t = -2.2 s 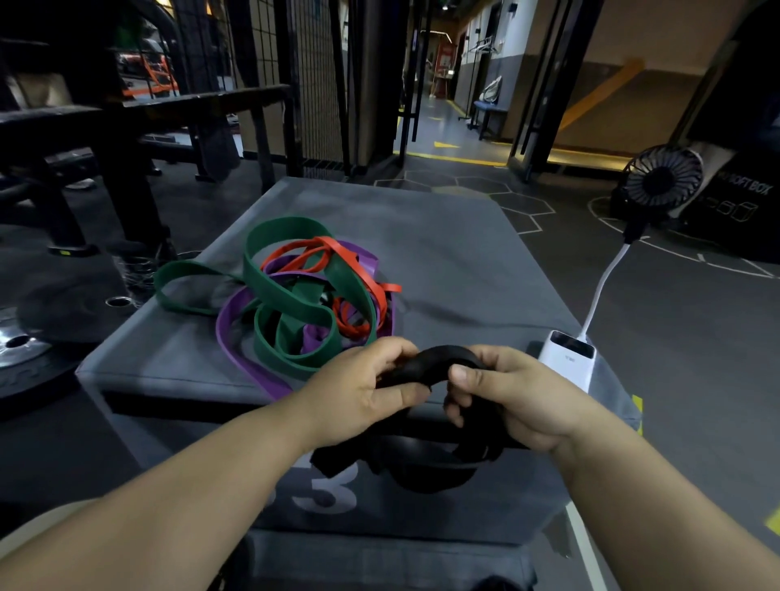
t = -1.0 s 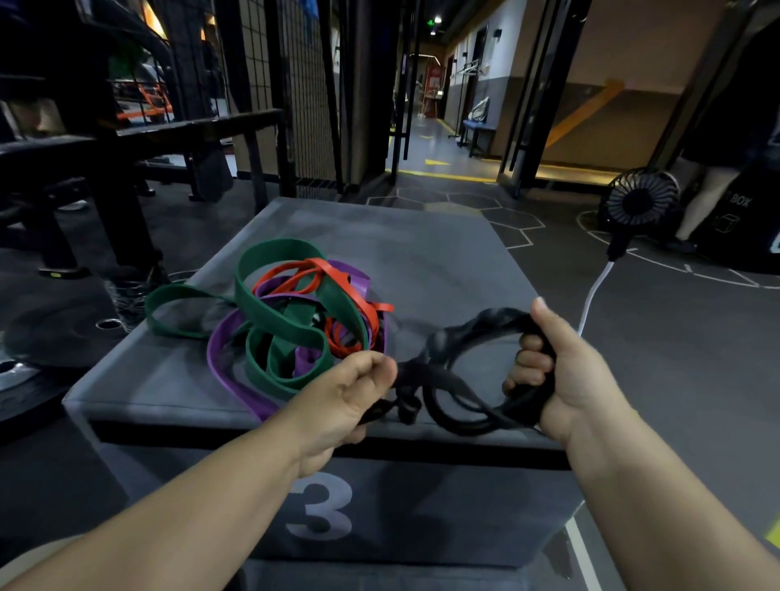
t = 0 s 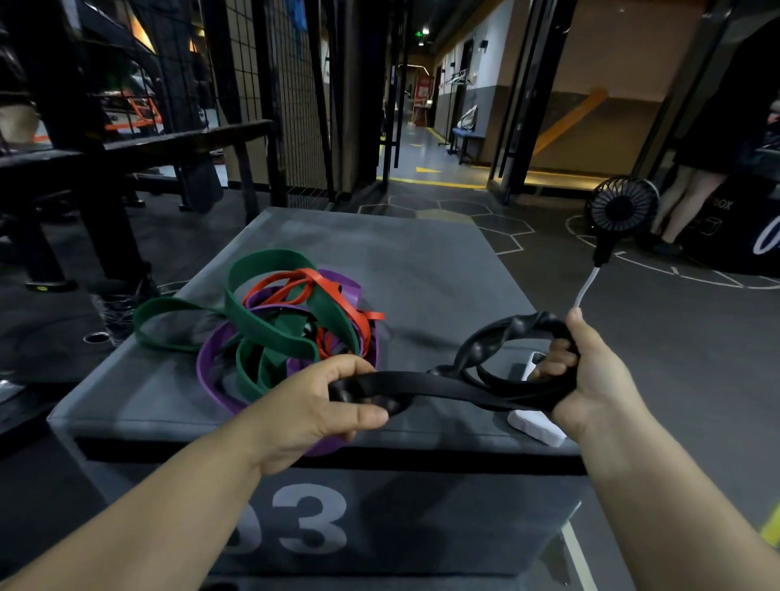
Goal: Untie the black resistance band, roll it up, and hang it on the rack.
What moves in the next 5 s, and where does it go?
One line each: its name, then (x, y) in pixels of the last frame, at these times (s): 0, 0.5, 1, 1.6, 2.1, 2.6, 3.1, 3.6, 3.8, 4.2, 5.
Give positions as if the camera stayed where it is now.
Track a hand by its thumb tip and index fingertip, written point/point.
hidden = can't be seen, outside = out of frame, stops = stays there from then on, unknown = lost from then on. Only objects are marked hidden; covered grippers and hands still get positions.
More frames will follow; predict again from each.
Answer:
black resistance band: (481, 368) (480, 360) (482, 371) (470, 372) (474, 375) (487, 381) (444, 392) (437, 385) (428, 387) (434, 400) (423, 403)
left hand: (387, 425)/(388, 394) (344, 362)/(338, 352) (374, 393)/(379, 359) (327, 349)/(338, 351) (338, 353)/(328, 338) (344, 360)/(358, 337) (380, 375)/(368, 352) (339, 346)/(318, 334) (337, 342)/(313, 330) (407, 381)/(389, 345) (425, 416)/(399, 347)
right hand: (570, 304)/(571, 328) (554, 296)/(560, 335) (551, 301)/(558, 344) (534, 310)/(544, 348) (537, 312)/(553, 351) (534, 317)/(556, 358) (478, 317)/(469, 355) (479, 326)/(472, 358) (449, 344)/(456, 372) (430, 350)/(426, 375) (426, 362)/(402, 371)

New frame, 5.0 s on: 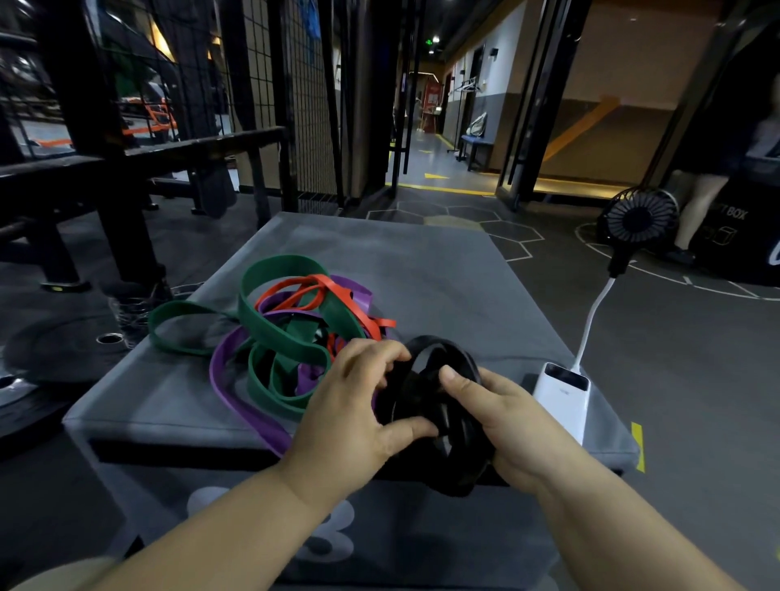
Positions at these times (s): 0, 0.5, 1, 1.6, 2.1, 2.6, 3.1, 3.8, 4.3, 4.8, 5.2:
black resistance band: (439, 414) (447, 419) (443, 443) (444, 438) (445, 438) (457, 445) (459, 436) (453, 435) (469, 426) (452, 430) (436, 436)
left hand: (440, 427)/(414, 356) (416, 416)/(383, 384) (389, 389)/(353, 381) (424, 400)/(410, 397) (416, 442)/(418, 388) (422, 409)/(439, 382) (445, 448)/(446, 406) (409, 423)/(410, 392) (429, 427)/(442, 408) (429, 419)/(440, 403) (427, 402)/(431, 411)
right hand: (442, 372)/(417, 381) (459, 362)/(457, 381) (455, 359)/(461, 409) (443, 363)/(417, 398) (427, 405)/(423, 403) (441, 423)/(419, 414) (447, 404)/(434, 395) (438, 458)/(413, 438) (454, 375)/(456, 387) (444, 365)/(426, 392) (433, 371)/(405, 400)

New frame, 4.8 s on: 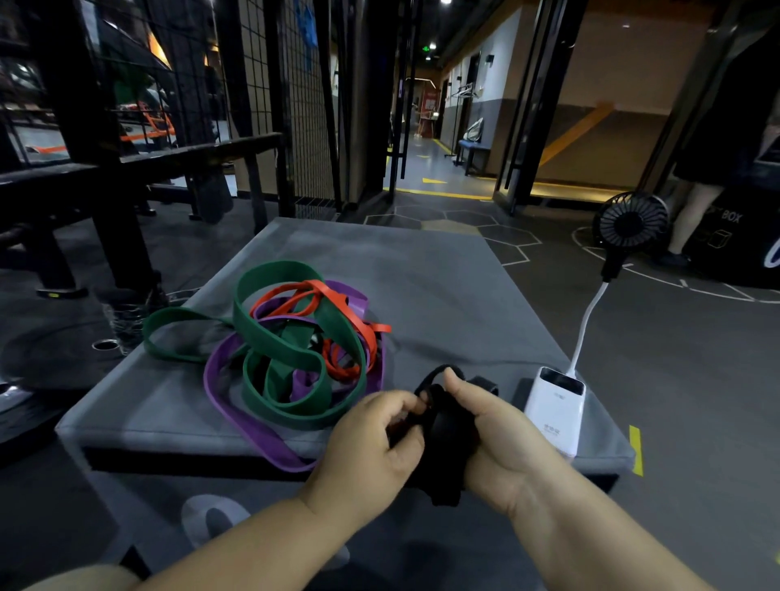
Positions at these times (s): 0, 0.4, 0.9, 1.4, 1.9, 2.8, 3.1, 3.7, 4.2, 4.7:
black resistance band: (445, 436) (429, 442) (423, 436) (413, 419) (415, 499) (380, 460) (374, 462) (385, 424) (352, 432) (231, 491)
left hand: (421, 425)/(433, 409) (420, 408)/(424, 417) (412, 418)/(428, 423) (422, 428)/(415, 433) (399, 446)/(403, 451) (375, 418)/(359, 413) (367, 398)/(358, 399) (364, 403)/(357, 401) (345, 390)/(342, 385) (213, 448)/(229, 424)
right hand: (436, 371)/(419, 398) (425, 376)/(398, 406) (432, 376)/(398, 410) (416, 383)/(388, 420) (434, 443)/(397, 378) (431, 430)/(447, 420) (447, 432)/(444, 412) (439, 397)/(446, 400) (436, 370)/(399, 410) (233, 443)/(231, 416)

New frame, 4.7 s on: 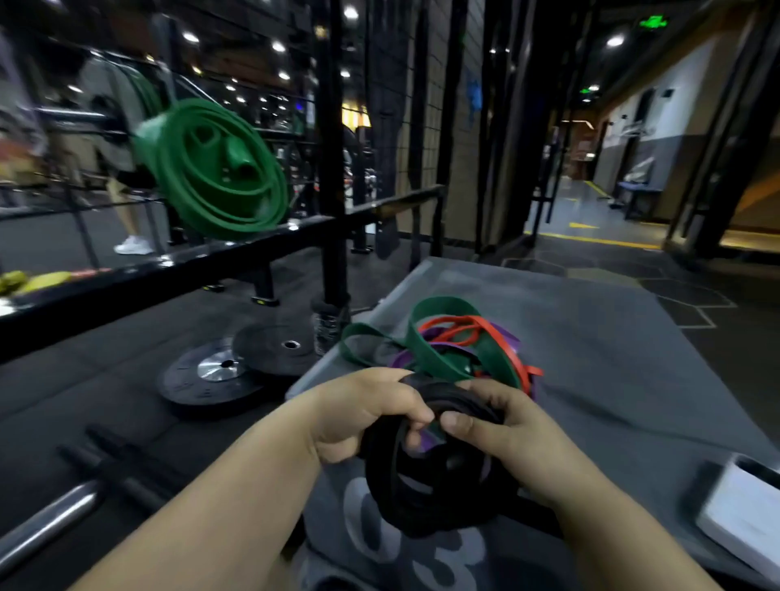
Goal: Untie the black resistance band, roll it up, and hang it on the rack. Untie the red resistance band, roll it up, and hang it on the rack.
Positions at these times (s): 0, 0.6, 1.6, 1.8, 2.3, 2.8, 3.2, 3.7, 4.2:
black resistance band: (436, 461) (220, 452) outside outside hidden hidden outside hidden hidden
left hand: (435, 423)/(435, 412) (212, 374)/(199, 356) outside outside unknown
right hand: (441, 425)/(432, 407) (220, 422)/(191, 396) outside outside unknown

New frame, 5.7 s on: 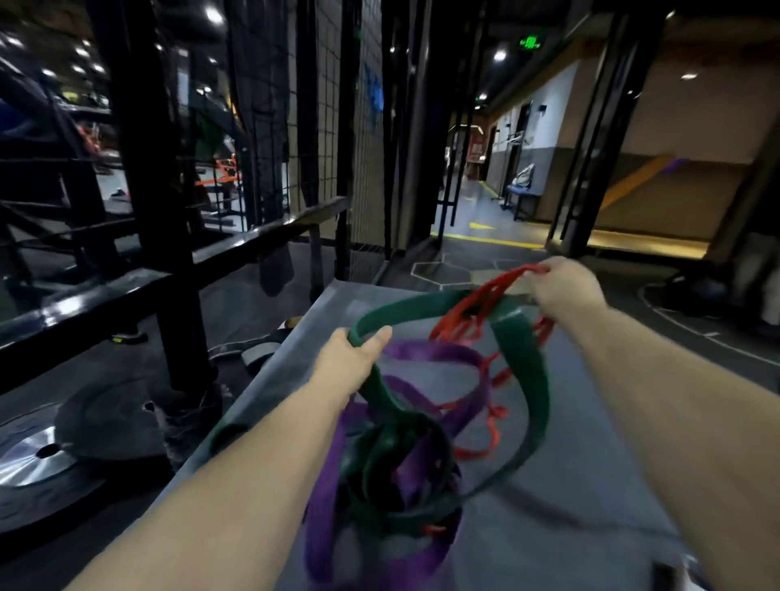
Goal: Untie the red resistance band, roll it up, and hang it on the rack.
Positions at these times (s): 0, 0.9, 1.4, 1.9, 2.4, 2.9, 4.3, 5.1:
red resistance band: (487, 335) (578, 230) (636, 247) (633, 219) (564, 271) (623, 233) (607, 362) (578, 449)
dark green resistance band: (427, 420) (505, 433) (512, 576) stops
purple resistance band: (396, 469) (396, 469) (396, 469) (396, 469) (396, 469) (396, 469) (457, 318) (420, 467)
left hand: (386, 325)/(360, 342) (555, 334)/(530, 310) (640, 406)/(630, 362) (518, 232)/(527, 236) (605, 55)/(628, 63) (542, 256)/(561, 248) (544, 84)/(526, 107) (415, 390)/(395, 390)
right hand: (525, 275)/(528, 285) (667, 17)/(647, 46) unknown

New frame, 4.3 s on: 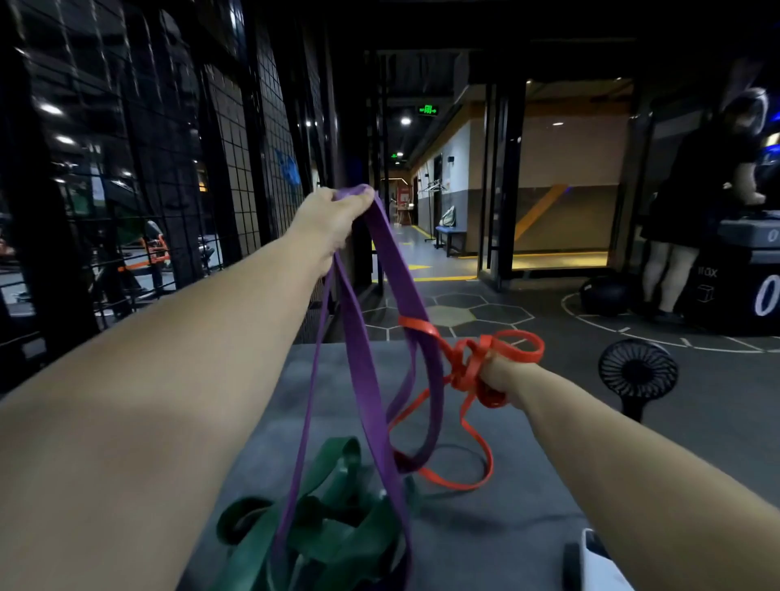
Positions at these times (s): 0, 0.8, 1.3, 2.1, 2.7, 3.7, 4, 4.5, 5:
red resistance band: (473, 380) (478, 459) (492, 485) (509, 463) (510, 416) outside outside outside outside
purple resistance band: (372, 366) (374, 520) (387, 525) (362, 476) outside stops
left hand: (372, 188)/(366, 203) (337, 440)/(324, 444) (464, 497)/(443, 500) (378, 338)/(387, 339) (458, 369)/(463, 370) outside outside outside outside
right hand: (458, 368)/(455, 376) (467, 435)/(462, 439) (477, 467)/(464, 470) (500, 429)/(490, 449) (464, 362)/(470, 383) outside outside outside outside

